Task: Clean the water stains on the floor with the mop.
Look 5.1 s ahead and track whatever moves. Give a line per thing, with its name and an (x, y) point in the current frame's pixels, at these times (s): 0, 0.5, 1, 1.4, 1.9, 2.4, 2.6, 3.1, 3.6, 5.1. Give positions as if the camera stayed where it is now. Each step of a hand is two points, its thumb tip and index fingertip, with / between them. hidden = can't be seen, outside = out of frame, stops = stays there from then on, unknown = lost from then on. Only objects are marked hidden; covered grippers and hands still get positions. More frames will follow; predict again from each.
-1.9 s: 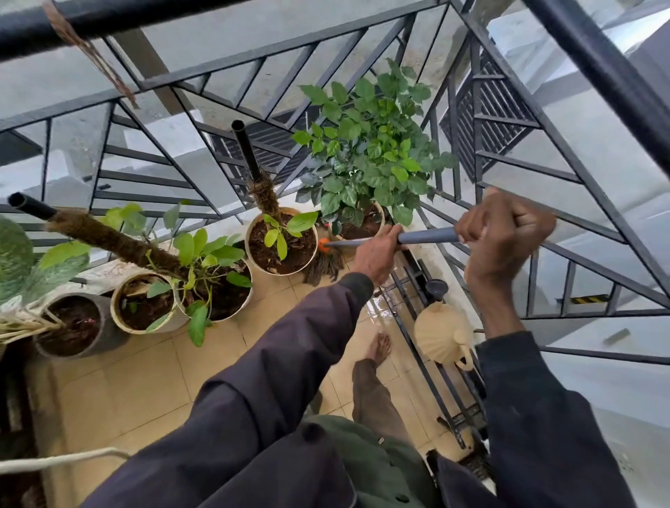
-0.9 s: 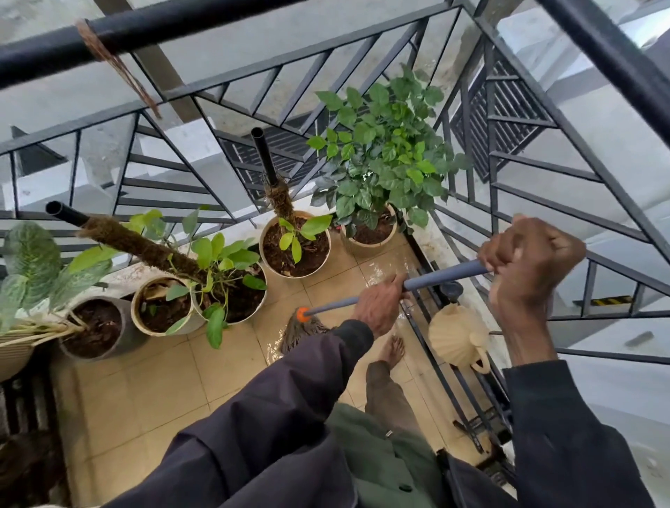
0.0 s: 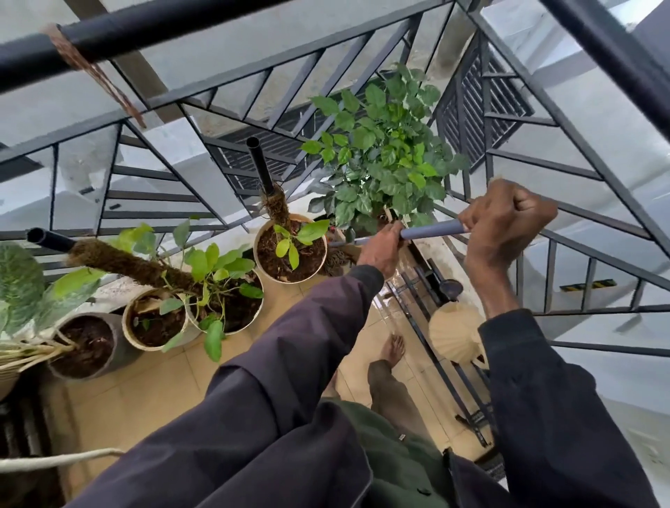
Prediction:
string mop with grey handle: (408, 234) (407, 289) (385, 336) (389, 324) (357, 359) (307, 362) (276, 333) (257, 341) (238, 423) outside
left hand: (400, 239)/(399, 238) (401, 288)/(397, 287) (374, 333)/(376, 328) (375, 316)/(379, 312) (345, 351)/(346, 348) (318, 342)/(314, 339) (282, 323)/(287, 311) (282, 328)/(278, 327) (260, 404)/(258, 399) (152, 482)/(156, 467)
right hand: (483, 188)/(481, 210) (501, 245)/(497, 271) (479, 305)/(482, 336) (464, 297)/(462, 333) (421, 328)/(422, 358) (356, 340)/(360, 398) (298, 333)/(282, 376) (278, 326)/(262, 358) (282, 405)/(270, 453) outside

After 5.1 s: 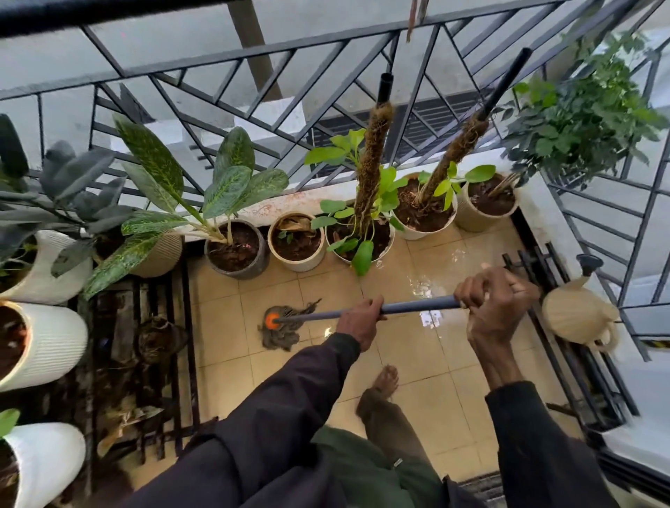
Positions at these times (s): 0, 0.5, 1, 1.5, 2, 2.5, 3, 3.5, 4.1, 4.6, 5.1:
string mop with grey handle: (389, 308) (393, 284) (396, 258) (334, 300) (288, 252) (271, 254) (235, 316) (221, 305) (205, 291) (158, 258) (152, 272)

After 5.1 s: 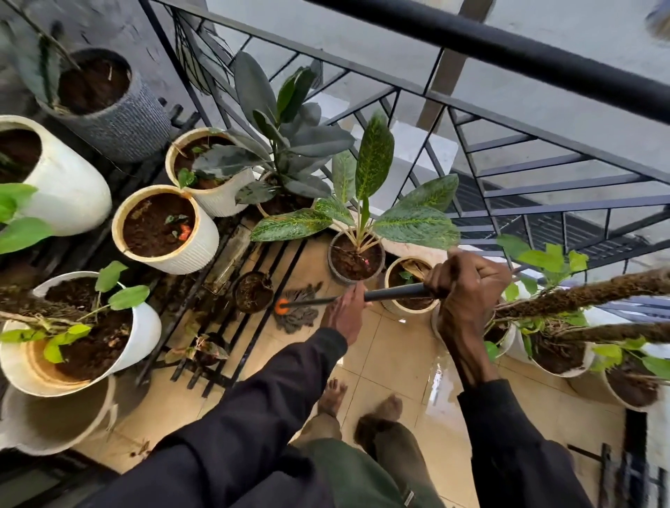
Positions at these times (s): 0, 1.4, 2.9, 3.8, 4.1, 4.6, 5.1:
string mop with grey handle: (373, 295) (399, 257) (229, 489) outside outside outside outside
left hand: (361, 301)/(364, 291) (383, 272)/(383, 261) (231, 471)/(238, 435) outside/(179, 476) (150, 489)/(156, 465) (150, 484)/(144, 462) (207, 500)/(221, 486)
right hand: (441, 251)/(440, 282) (463, 196)/(481, 218) (263, 461)/outside outside outside outside outside

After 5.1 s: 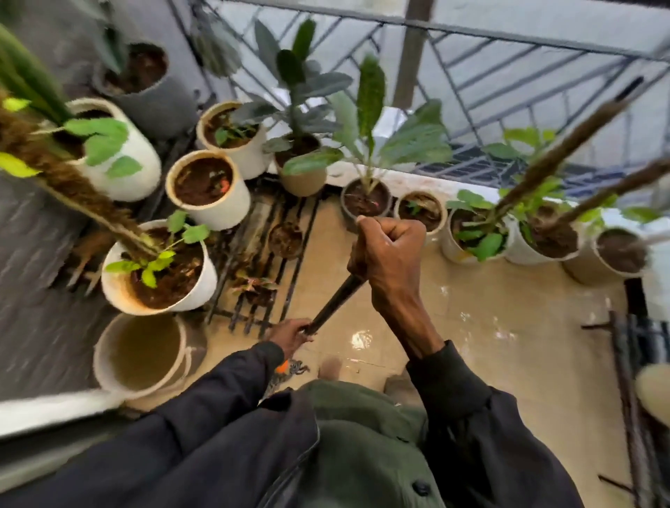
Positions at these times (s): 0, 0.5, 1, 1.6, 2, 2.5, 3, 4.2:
string mop with grey handle: (317, 322) (503, 331) outside outside outside outside outside outside
left hand: (301, 341)/(309, 332) (441, 341)/(444, 337) (662, 398)/(660, 393) outside outside outside outside outside
right hand: (361, 220)/(366, 262) outside outside unknown

